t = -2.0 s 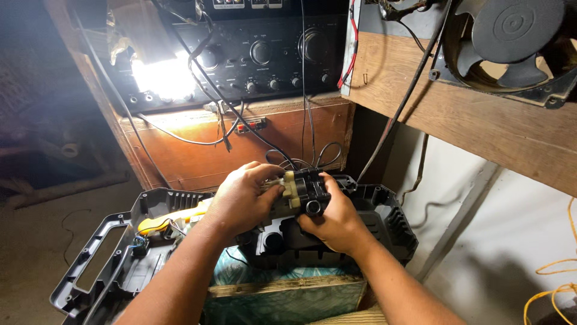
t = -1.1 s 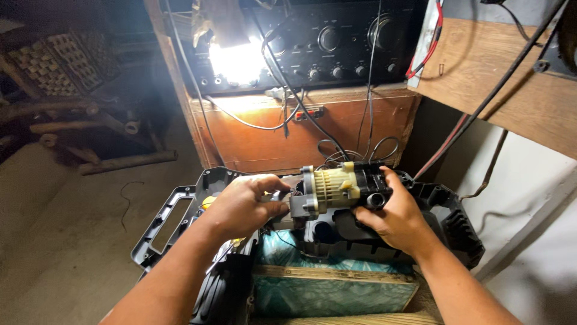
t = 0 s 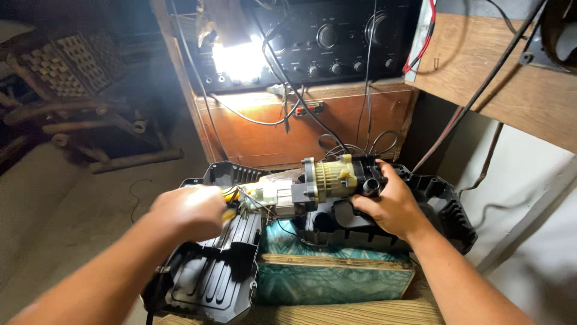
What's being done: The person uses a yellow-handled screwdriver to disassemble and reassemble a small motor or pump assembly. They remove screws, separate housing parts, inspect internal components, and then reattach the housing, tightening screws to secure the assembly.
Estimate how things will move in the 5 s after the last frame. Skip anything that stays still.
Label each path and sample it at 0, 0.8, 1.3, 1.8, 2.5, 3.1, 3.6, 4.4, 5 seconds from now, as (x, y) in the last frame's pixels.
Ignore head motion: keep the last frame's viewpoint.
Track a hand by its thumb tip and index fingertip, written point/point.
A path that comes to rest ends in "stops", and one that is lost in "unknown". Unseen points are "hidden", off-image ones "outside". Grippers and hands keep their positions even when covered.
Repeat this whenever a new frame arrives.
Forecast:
yellow-handled screwdriver: (226, 215) (331, 150) (331, 172) (371, 162) (389, 165) (369, 172) stops
left hand: (214, 224)/(205, 224) (326, 157)/(329, 149) (321, 176)/(328, 170) (313, 155)/(317, 151) (309, 152)/(313, 152) stops
right hand: (354, 199)/(364, 165) (350, 200)/(354, 182) (348, 182)/(357, 140) (399, 172)/(387, 168) (428, 160)/(420, 162) (396, 157)/(392, 164) (396, 159)/(394, 167) (393, 162)/(402, 169) (394, 162)/(402, 170)

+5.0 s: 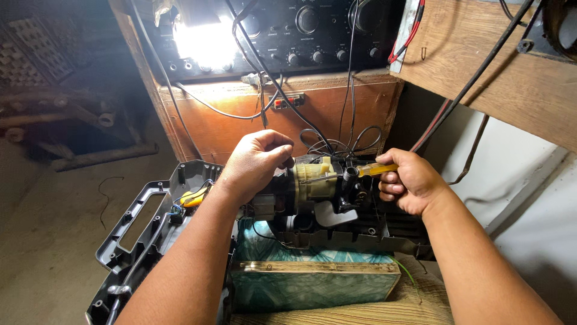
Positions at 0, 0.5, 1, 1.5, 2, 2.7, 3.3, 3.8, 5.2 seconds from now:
left hand: (291, 149)/(295, 149) (292, 149)/(295, 148) (291, 222)/(294, 156) (289, 216)/(283, 151) (296, 217)/(284, 152) stops
right hand: (381, 157)/(389, 165) (381, 158)/(380, 166) (380, 160)/(377, 167) (374, 152)/(376, 166) (377, 157)/(377, 171) (374, 181)/(364, 177) (375, 177)/(364, 168) (372, 167)/(375, 170) (373, 173)/(374, 170)

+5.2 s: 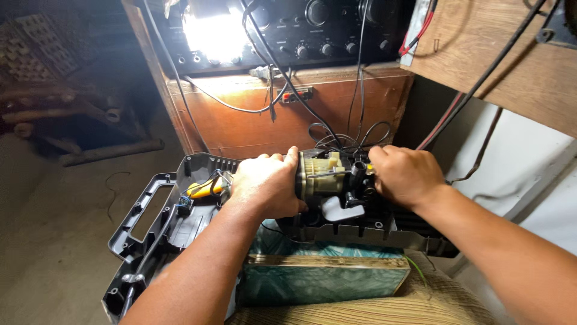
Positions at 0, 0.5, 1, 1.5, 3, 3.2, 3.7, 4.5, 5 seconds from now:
yellow-handled screwdriver: (362, 169) (363, 168) (378, 161) (367, 183) (366, 182) (364, 182) (364, 181) (366, 182) (369, 184)
right hand: (381, 167)/(382, 164) (381, 175)/(370, 156) (389, 171)/(386, 155) (378, 190)/(386, 187) (374, 193)/(386, 187) (373, 189)/(385, 190) (373, 191)/(386, 185) (381, 195)/(379, 178) (398, 181)/(392, 183)

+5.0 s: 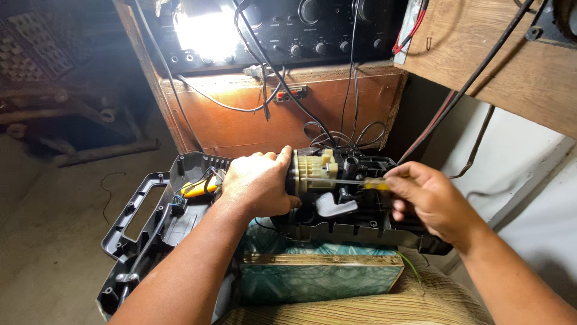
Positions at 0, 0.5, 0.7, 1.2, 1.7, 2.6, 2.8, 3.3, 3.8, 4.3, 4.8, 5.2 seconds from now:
yellow-handled screwdriver: (363, 183) (389, 164) (374, 146) (355, 166) (357, 166) (358, 165) (357, 167) (357, 169) (357, 168) (362, 169) stops
right hand: (391, 181)/(386, 182) (418, 152)/(421, 166) (402, 131)/(404, 143) (379, 148)/(381, 160) (380, 147)/(385, 159) (381, 150)/(387, 161) (380, 151)/(390, 162) (380, 154)/(386, 162) (378, 158)/(373, 172) (378, 184)/(384, 186) (379, 178)/(372, 170) (375, 170)/(376, 168)

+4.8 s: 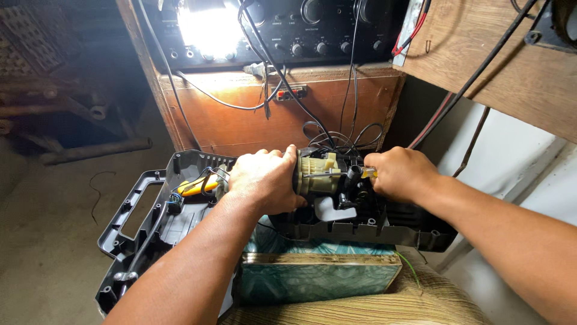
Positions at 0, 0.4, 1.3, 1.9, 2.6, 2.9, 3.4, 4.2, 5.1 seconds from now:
motor and pump assembly: (297, 176) (294, 176) (259, 173) (294, 172) (292, 174) (295, 174) (292, 174) stops
yellow-handled screwdriver: (362, 172) (361, 172) (292, 172) (276, 227) (280, 224) (281, 215) (274, 216) (278, 199) (279, 195)
left hand: (302, 208)/(290, 146) (301, 208)/(288, 146) (304, 182)/(308, 160) (274, 240)/(273, 211) (274, 225)/(278, 211) (275, 224)/(278, 211) (265, 224)/(269, 212) (256, 205)/(258, 188) (257, 194)/(258, 179)
right hand: (377, 179)/(371, 170) (373, 171)/(375, 168) (299, 189)/(293, 143) (338, 171)/(337, 154) (334, 172)/(333, 157) (334, 174)/(334, 157) (334, 173)/(333, 157) (336, 177)/(334, 160) (338, 187)/(333, 161)

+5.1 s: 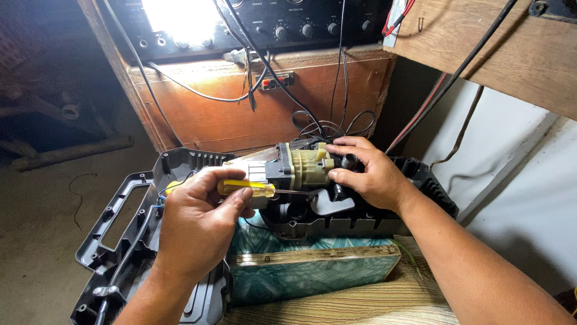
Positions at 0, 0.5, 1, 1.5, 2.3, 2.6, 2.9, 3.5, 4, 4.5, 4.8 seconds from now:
yellow-handled screwdriver: (272, 190) (302, 188) (290, 169) (284, 165) (288, 159) (293, 156) (306, 173) (272, 194) stops
left hand: (248, 190)/(249, 175) (292, 187)/(291, 174) (269, 159)/(268, 154) (265, 149)/(265, 150) (271, 137)/(272, 139) (289, 141)/(283, 142) (330, 174)/(314, 174) (288, 195)/(288, 190) (281, 199)/(283, 196) stops
right hand: (333, 177)/(327, 151) (332, 177)/(326, 151) (324, 184)/(324, 151) (332, 174)/(332, 138) (332, 177)/(330, 139) (330, 179)/(329, 141) (330, 179)/(329, 142) (333, 191)/(329, 139) stops

